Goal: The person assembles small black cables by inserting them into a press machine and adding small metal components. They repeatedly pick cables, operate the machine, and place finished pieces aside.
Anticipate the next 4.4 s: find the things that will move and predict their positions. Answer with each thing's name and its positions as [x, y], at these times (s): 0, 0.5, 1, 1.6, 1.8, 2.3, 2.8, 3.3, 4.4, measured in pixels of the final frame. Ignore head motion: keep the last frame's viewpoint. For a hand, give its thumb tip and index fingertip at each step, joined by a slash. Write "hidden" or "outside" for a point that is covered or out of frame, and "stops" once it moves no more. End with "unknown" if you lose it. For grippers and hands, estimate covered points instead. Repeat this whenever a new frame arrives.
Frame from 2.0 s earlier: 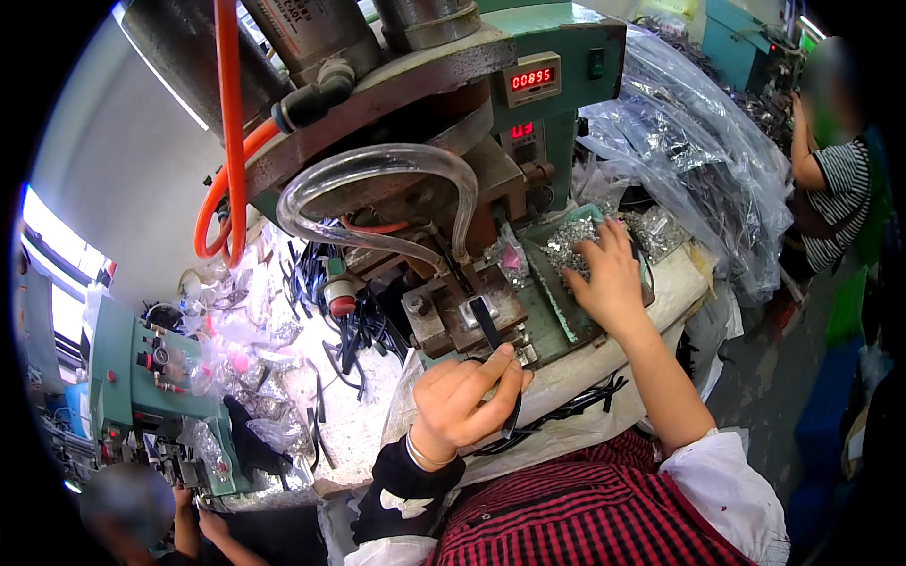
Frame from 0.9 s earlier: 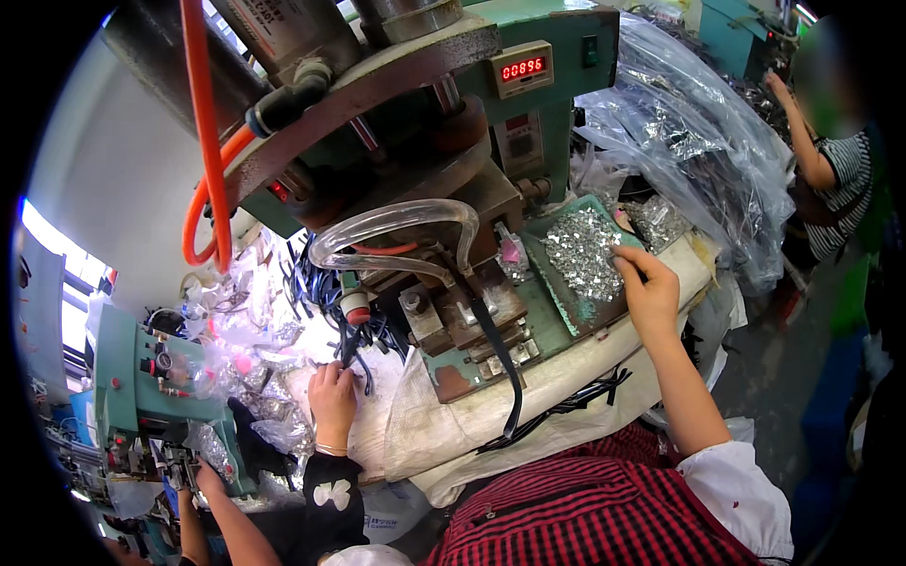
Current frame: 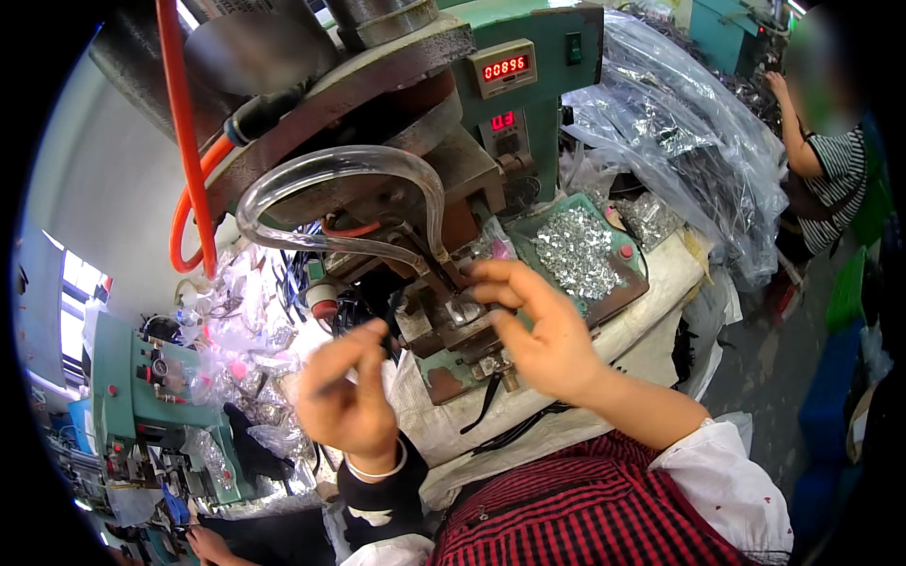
black strip: [354, 371] [492, 364] [496, 363] [496, 363] [496, 363] hidden hidden hidden hidden
black strip: hidden hidden hidden hidden [362, 387] [396, 386] [494, 366] stops
left hand: [369, 345]/[369, 337] [510, 379]/[508, 372] [332, 397]/[324, 390] [353, 383]/[348, 385] [354, 365]/[355, 366] [388, 388]/[387, 381] [509, 360]/[506, 354] [273, 411]/[264, 403] [318, 389]/[323, 373]
right hand: [502, 302]/[485, 266] [566, 261]/[575, 251] [585, 254]/[590, 248] [579, 274]/[576, 262] [500, 282]/[494, 262] [477, 311]/[469, 252] [579, 266]/[584, 256] [571, 265]/[577, 252] [505, 266]/[501, 254]

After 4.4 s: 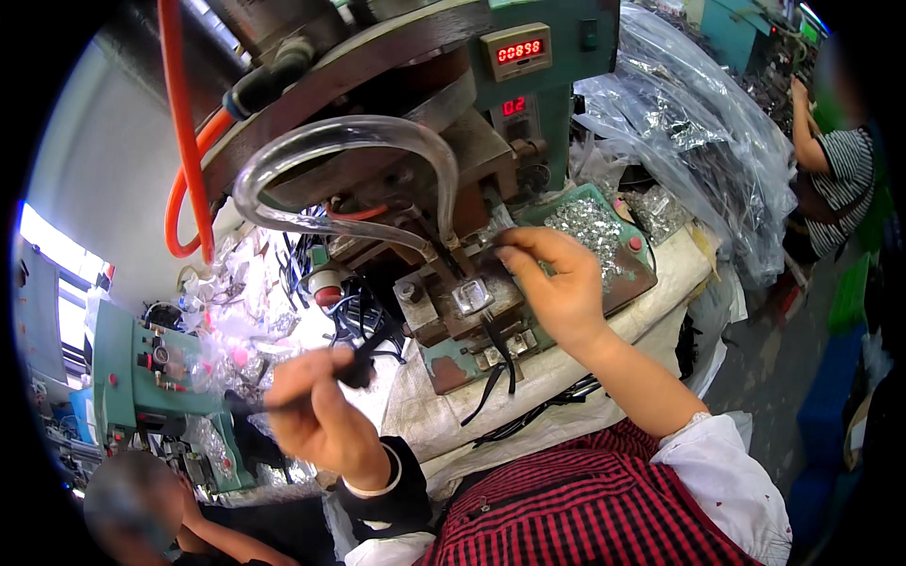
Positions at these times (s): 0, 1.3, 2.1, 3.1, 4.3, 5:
black strip: [323, 382] [504, 353] [511, 350] [511, 350] hidden hidden
black strip: hidden hidden hidden [349, 390] [506, 351] [506, 351]
left hand: [320, 377]/[325, 361] [513, 341]/[512, 341] [298, 378]/[293, 377] [362, 369]/[357, 362] [333, 359]/[332, 348] [373, 337]/[368, 333]
right hand: [514, 255]/[510, 242] [586, 248]/[593, 239] [579, 238]/[579, 228] [474, 286]/[478, 246] [585, 243]/[590, 240] [498, 275]/[499, 247]

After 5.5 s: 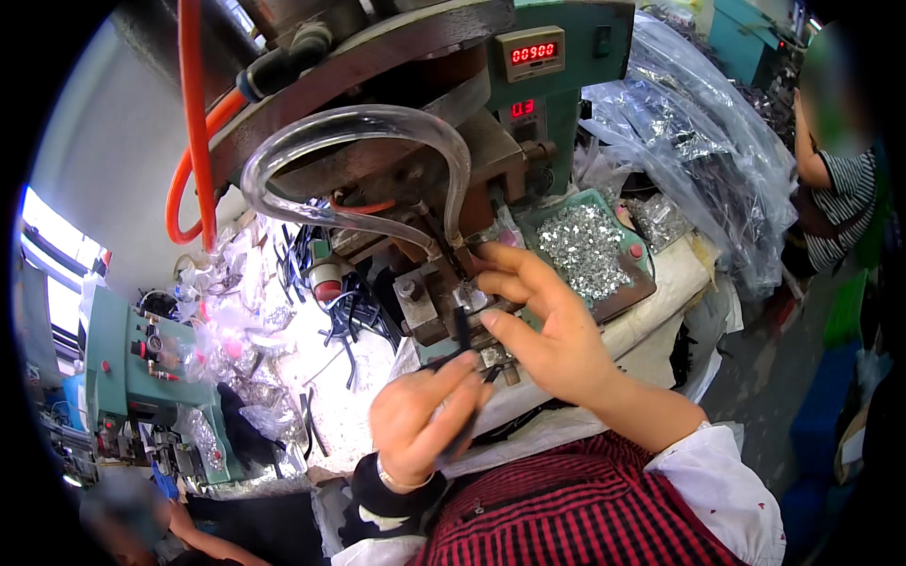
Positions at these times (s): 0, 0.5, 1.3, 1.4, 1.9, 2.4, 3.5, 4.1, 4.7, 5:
black strip: [469, 375] [503, 355] [503, 356] [503, 356] [503, 356] hidden hidden hidden hidden hidden
black strip: hidden hidden hidden [350, 326] [347, 327] [500, 356] [466, 426] stops
black strip: hidden hidden hidden hidden hidden hidden [343, 314] [305, 364] [303, 322] [327, 355]
small silver metal piece: hidden hidden hidden hidden hidden hidden [601, 267] [600, 261] [601, 241] [485, 258]
left hand: [476, 384]/[469, 379] [509, 355]/[510, 353] [357, 327]/[349, 314] [351, 330]/[352, 317] [355, 327]/[355, 316] [512, 365]/[511, 356] [362, 334]/[356, 328] [330, 362]/[335, 358] [351, 304]/[349, 298] [354, 327]/[357, 323]
right hand: [491, 308]/[488, 256] [590, 263]/[591, 254] [609, 251]/[606, 238] [599, 246]/[596, 238] [481, 281]/[489, 238] [548, 279]/[547, 248] [592, 260]/[592, 249] [584, 256]/[590, 244] [597, 241]/[596, 234] [494, 271]/[497, 250]

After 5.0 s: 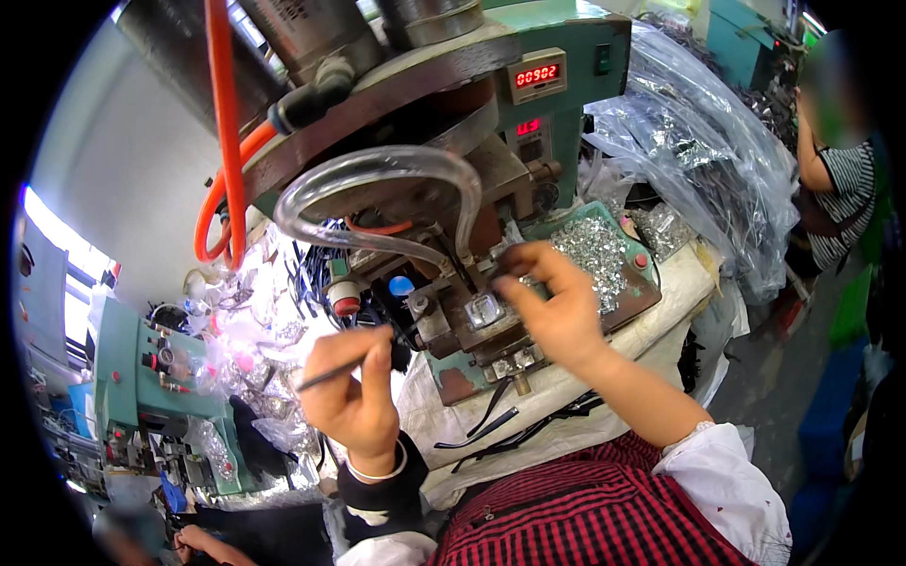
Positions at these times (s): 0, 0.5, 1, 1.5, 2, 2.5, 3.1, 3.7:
black strip: [344, 368] [321, 336] [505, 367] [510, 367] [510, 367] [510, 367] hidden hidden
black strip: hidden hidden hidden hidden hidden [350, 322] [520, 361] [552, 346]
bunch of black strips: [314, 280] [314, 280] [314, 280] [314, 280] [337, 281] [316, 317] stops
small silver metal piece: [494, 272] [478, 312] hidden hidden hidden hidden hidden hidden
left hand: [369, 341]/[372, 337] [356, 321]/[359, 315] [524, 371]/[520, 364] [376, 323]/[368, 315] [375, 277]/[362, 271] [347, 324]/[341, 313] [527, 376]/[517, 368] [406, 341]/[389, 334]
right hand: [503, 284]/[505, 264] [487, 310]/[487, 259] [594, 266]/[600, 258] [592, 246]/[587, 231] [601, 255]/[600, 246] [504, 291]/[507, 267] [548, 276]/[550, 225] [595, 279]/[598, 270]

